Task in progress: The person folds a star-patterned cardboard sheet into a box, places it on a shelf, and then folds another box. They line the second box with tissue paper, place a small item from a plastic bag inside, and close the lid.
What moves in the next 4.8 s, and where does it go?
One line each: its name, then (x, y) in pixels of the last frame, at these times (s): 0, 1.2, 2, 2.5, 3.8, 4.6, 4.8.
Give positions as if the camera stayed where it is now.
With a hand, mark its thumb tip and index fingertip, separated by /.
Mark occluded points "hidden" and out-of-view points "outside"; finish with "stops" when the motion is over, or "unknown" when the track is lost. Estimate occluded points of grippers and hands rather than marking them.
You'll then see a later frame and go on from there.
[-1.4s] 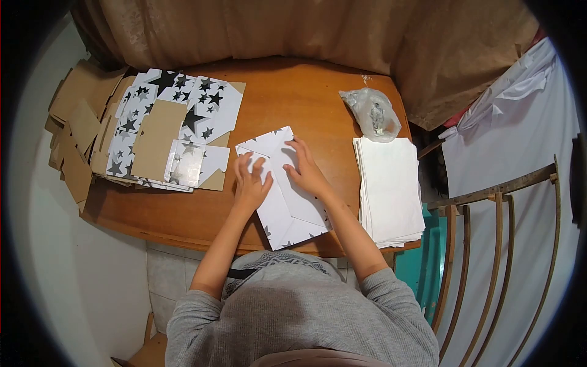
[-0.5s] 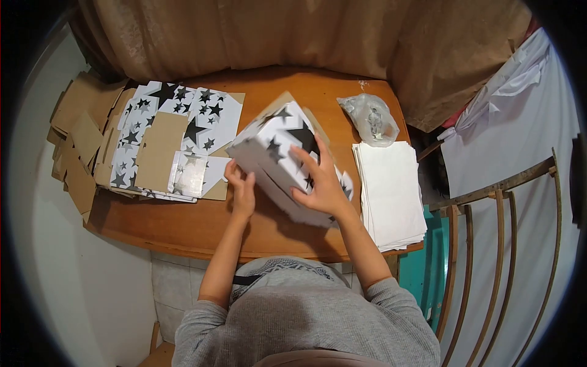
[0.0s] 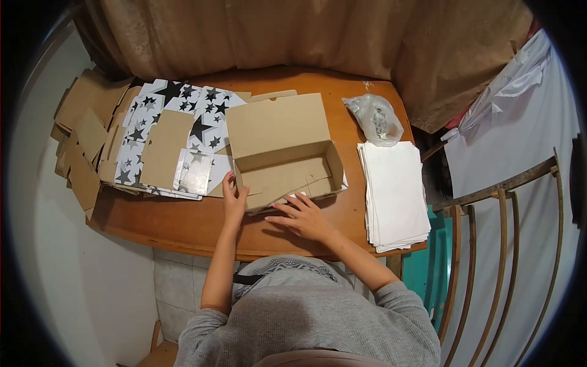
left hand: (244, 184)/(233, 170) (251, 183)/(235, 166) (239, 176)/(238, 180) (270, 194)/(264, 173) (300, 234)/(308, 228) (388, 243)/(401, 219) (386, 242)/(397, 217)
right hand: (284, 224)/(269, 219) (322, 175)/(332, 155) (336, 162)/(338, 174) (314, 190)/(314, 172) (343, 245)/(343, 235) (402, 225)/(407, 209) (399, 225)/(404, 207)

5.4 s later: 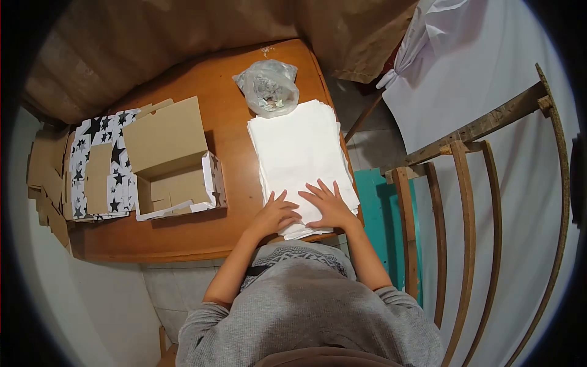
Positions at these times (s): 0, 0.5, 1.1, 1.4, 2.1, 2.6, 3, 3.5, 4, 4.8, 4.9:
white tissue paper sheet: (301, 165) (301, 162) (299, 162) (300, 162) (300, 162) (300, 163) (300, 162) (296, 177) (280, 174) (170, 153) (177, 154)
left hand: (294, 222)/(298, 212) (286, 204)/(287, 202) (279, 217)/(285, 208) (276, 209)/(283, 205) (279, 212)/(283, 209) (282, 204)/(283, 202) (288, 204)/(286, 201) (266, 186)/(265, 173) (239, 188)/(238, 176) (139, 164)/(134, 163) (142, 165)/(137, 164)
right hand: (309, 228)/(302, 193) (310, 214)/(307, 208) (312, 219)/(313, 217) unknown

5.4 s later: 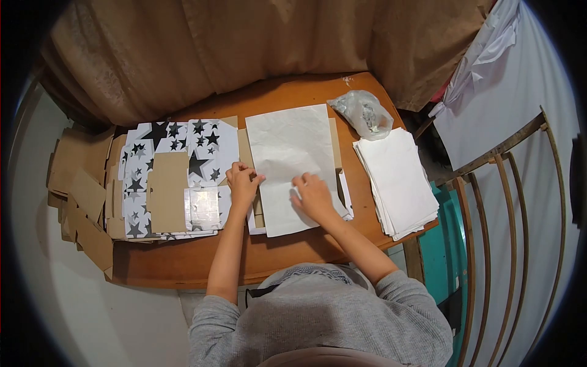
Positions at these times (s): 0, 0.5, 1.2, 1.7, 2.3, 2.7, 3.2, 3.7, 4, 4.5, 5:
white tissue paper sheet: (293, 170) (295, 182) (289, 190) (291, 192) (290, 192) (292, 180) (291, 178) (293, 180) (293, 180) (294, 187) (295, 193)
left hand: (263, 179)/(255, 175) (264, 177)/(256, 176) (260, 187)/(254, 187) (258, 188)/(252, 183) (255, 187)/(250, 182) (259, 185)/(253, 186) (258, 179)/(254, 180) (259, 180)/(253, 181) (267, 179)/(257, 166) (284, 185)/(281, 161) (282, 188)/(280, 168)
right hand: (294, 199)/(299, 181) (295, 212)/(293, 198) (303, 220)/(292, 206) (293, 212)/(290, 204) (305, 211)/(301, 206) (306, 178)/(299, 160) (324, 166)/(336, 152) (325, 169)/(335, 163) (324, 166)/(335, 156) (306, 182)/(305, 159) (309, 184)/(304, 166)

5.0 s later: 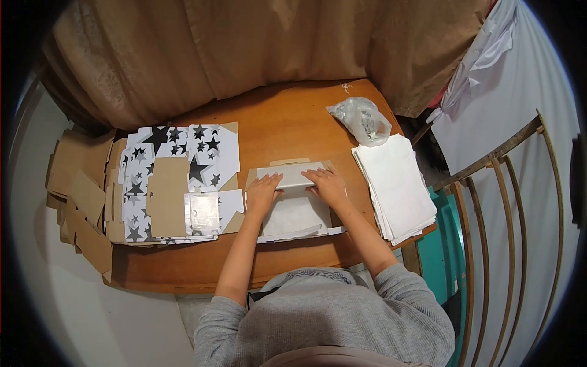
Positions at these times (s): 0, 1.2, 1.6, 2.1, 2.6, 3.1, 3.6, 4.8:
small packet: hidden hidden hidden hidden (389, 156) (378, 201) (308, 210) (296, 215)
left hand: (282, 194)/(280, 174) (392, 188)/(387, 180) (391, 159)/(387, 154) (377, 152)/(374, 148) (389, 159)/(387, 149) (379, 203)/(378, 202) (306, 215)/(302, 210) (245, 178)/(223, 161)
right hand: (309, 190)/(304, 172) (402, 195)/(400, 187) (394, 149)/(392, 145) (372, 144)/(369, 138) (396, 158)/(394, 150) (383, 200)/(382, 196) (318, 210)/(317, 203) (328, 171)/(342, 150)

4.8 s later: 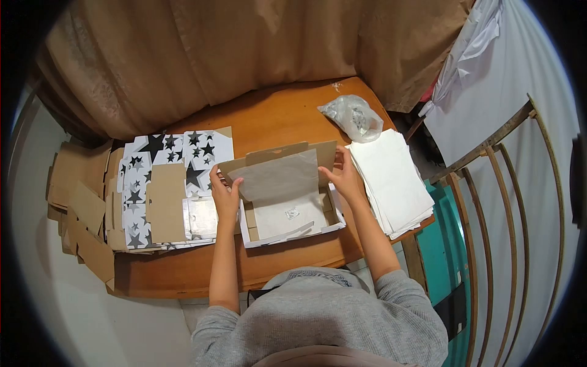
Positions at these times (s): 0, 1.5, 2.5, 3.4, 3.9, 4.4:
left hand: (240, 180)/(217, 164) (269, 235)/(259, 219) (267, 231)/(262, 219) (273, 230)/(266, 217) (289, 226)/(287, 214) (288, 225)/(287, 215)
right hand: (320, 168)/(333, 147) (318, 221)/(320, 207) (319, 218)/(316, 211) (314, 218)/(311, 210) (301, 224)/(297, 211) (299, 223)/(294, 214)

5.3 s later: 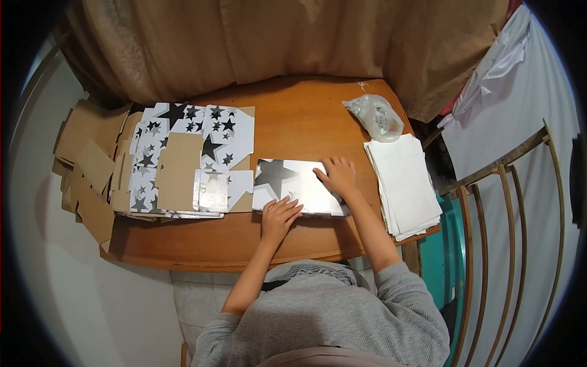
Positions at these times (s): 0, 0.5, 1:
star-patterned cardboard box: (299, 187) (321, 190) (297, 209)
left hand: (299, 214)/(300, 206) (295, 195)/(288, 185) (294, 238)/(270, 219)
right hand: (316, 170)/(324, 163) (343, 203)/(342, 194) (322, 230)/(323, 199)

